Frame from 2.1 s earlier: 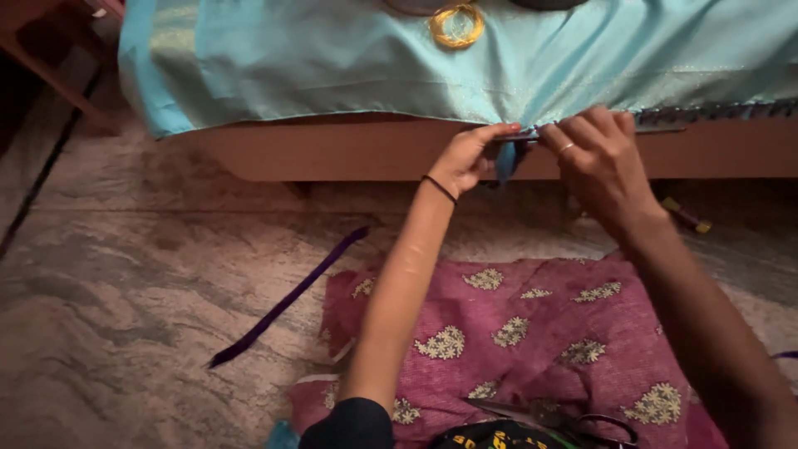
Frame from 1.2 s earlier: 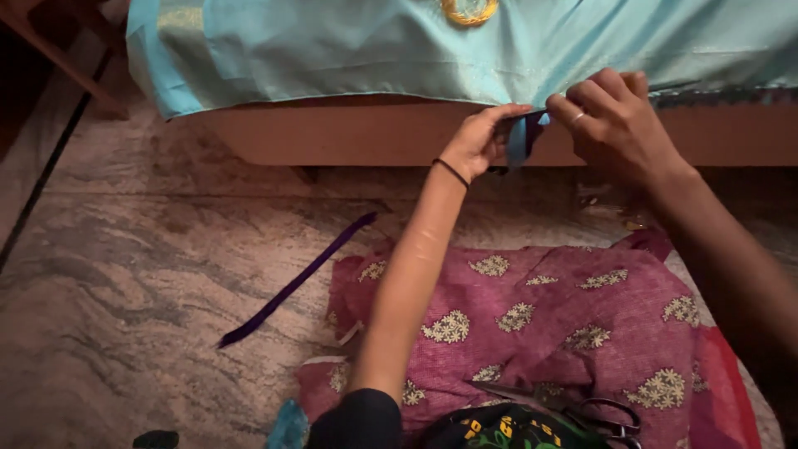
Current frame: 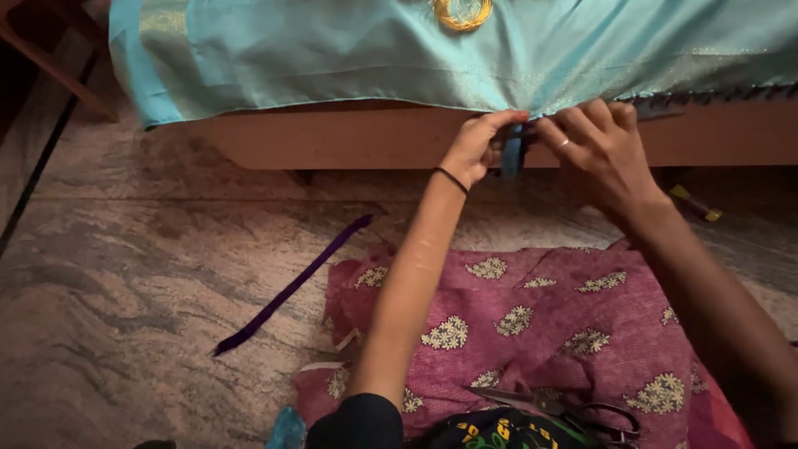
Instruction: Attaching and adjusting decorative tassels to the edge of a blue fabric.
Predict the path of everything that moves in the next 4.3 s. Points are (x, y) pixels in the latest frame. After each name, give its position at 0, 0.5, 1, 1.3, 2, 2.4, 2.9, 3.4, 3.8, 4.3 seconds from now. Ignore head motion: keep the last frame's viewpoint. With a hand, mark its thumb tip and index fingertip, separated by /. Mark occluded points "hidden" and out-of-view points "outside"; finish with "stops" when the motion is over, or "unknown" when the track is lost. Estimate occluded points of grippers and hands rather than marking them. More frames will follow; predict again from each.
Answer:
dark brown comb: (586, 126) (586, 139) (586, 150) (581, 152) (612, 162) (587, 165) (551, 178) (531, 325) stops
left hand: (518, 113)/(527, 120) (520, 112)/(528, 120) (529, 121)/(534, 125) (523, 122)/(534, 122) (532, 123)/(535, 128) (524, 122)/(533, 127) (522, 125)/(530, 139) (520, 147)/(529, 145) (514, 150)/(519, 148) (511, 146)/(515, 150)
right hand: (564, 141)/(541, 122) (569, 181)/(560, 166) (565, 139)/(579, 155) (563, 151)/(570, 163) (565, 138)/(565, 147) (562, 158)/(554, 160) (553, 184)/(545, 186) (541, 209)/(533, 189) (525, 127)/(519, 147) (512, 147)/(501, 152)

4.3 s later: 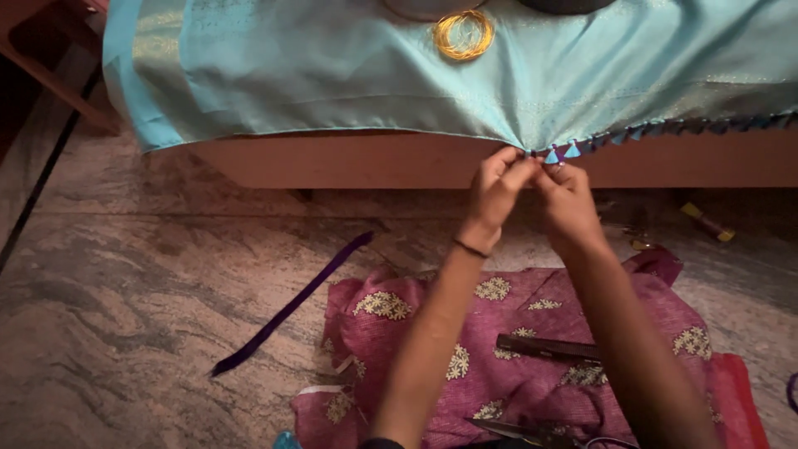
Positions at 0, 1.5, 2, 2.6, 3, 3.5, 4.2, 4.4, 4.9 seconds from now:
coil of gold thread: (463, 35) (474, 26) (479, 29) (472, 15) (468, 34) stops
strand of gold thread: hidden hidden hidden (513, 12) (534, 70) (563, 152) hidden hidden hidden
left hand: (533, 163)/(536, 166) (534, 169)/(537, 175) (546, 159)/(553, 163) (539, 156)/(544, 156) (537, 156)/(543, 156) (531, 153)/(531, 151) (528, 156)/(527, 156) stops
right hand: (533, 163)/(522, 168) (506, 39)/(498, 33) (525, 38)/(516, 38) (533, 25)/(530, 19) (553, 76)/(560, 62) (544, 128)/(545, 119) outside (620, 339)/(612, 332) outside

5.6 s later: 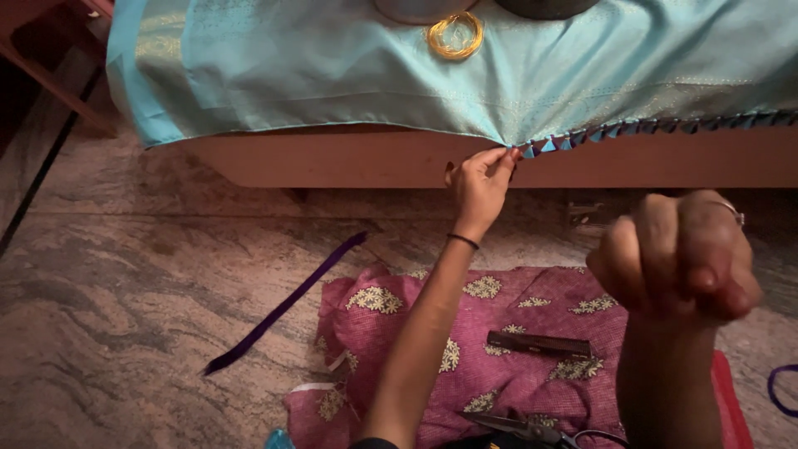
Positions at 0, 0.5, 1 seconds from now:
right hand: (735, 308)/(704, 296) (743, 310)/(723, 299) outside/(786, 328)

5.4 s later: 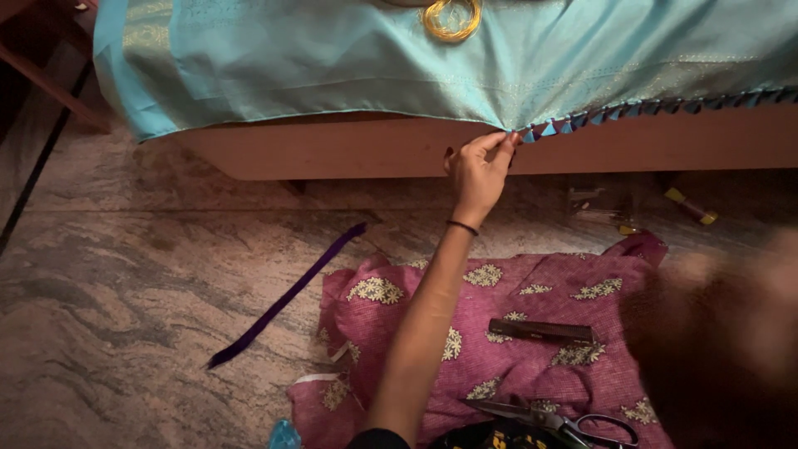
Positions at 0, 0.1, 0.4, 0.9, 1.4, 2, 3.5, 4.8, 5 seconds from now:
blue and purple tassel threads: (512, 145) (512, 145) (502, 158) (500, 157) (505, 142) (491, 153) (510, 137) stops
left hand: (515, 136)/(514, 135) (515, 135)/(514, 135) (508, 131)/(518, 134) (509, 132)/(518, 137) (506, 139)/(510, 138) (498, 142)/(493, 139) (510, 139)/(520, 139) stops

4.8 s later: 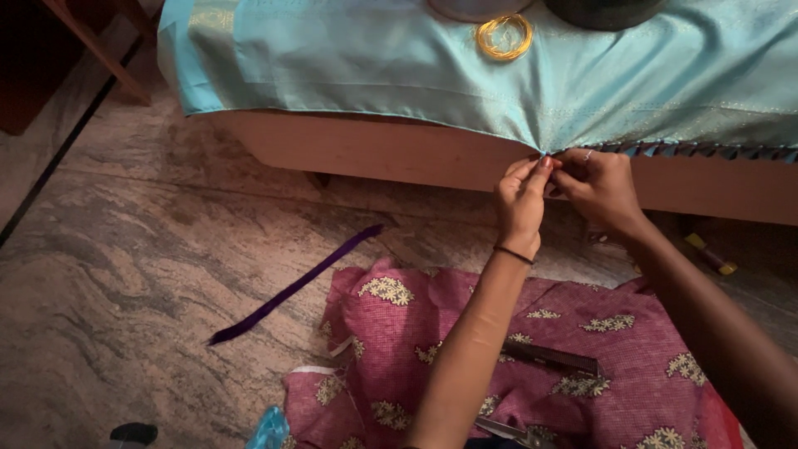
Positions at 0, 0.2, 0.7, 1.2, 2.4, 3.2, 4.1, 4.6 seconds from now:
right hand: (553, 169)/(549, 163) (555, 167)/(549, 161) (564, 173)/(557, 162) (564, 174)/(557, 163) (563, 172)/(556, 163) (563, 175)/(556, 162) (580, 176)/(570, 165) (576, 175)/(568, 165)

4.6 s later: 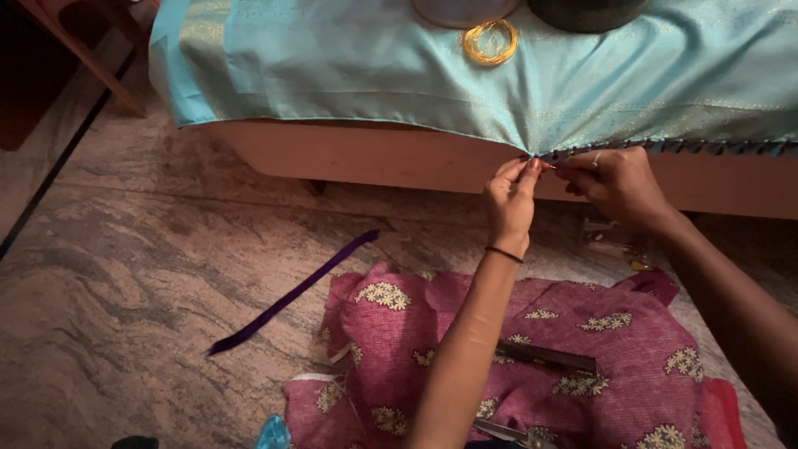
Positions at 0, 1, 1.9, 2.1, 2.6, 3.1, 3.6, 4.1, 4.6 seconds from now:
left hand: (536, 162)/(546, 164) (536, 163)/(546, 165) (535, 164)/(546, 166) (533, 162)/(541, 165) (533, 160)/(537, 162) (533, 160)/(542, 164) (532, 161)/(535, 164) stops
right hand: (568, 173)/(560, 162) (576, 173)/(565, 163) (574, 174)/(564, 167) (574, 164)/(572, 154) (549, 170)/(542, 157) (554, 168)/(545, 158) (577, 158)/(574, 157) (538, 171)/(530, 157) (544, 165)/(526, 156)

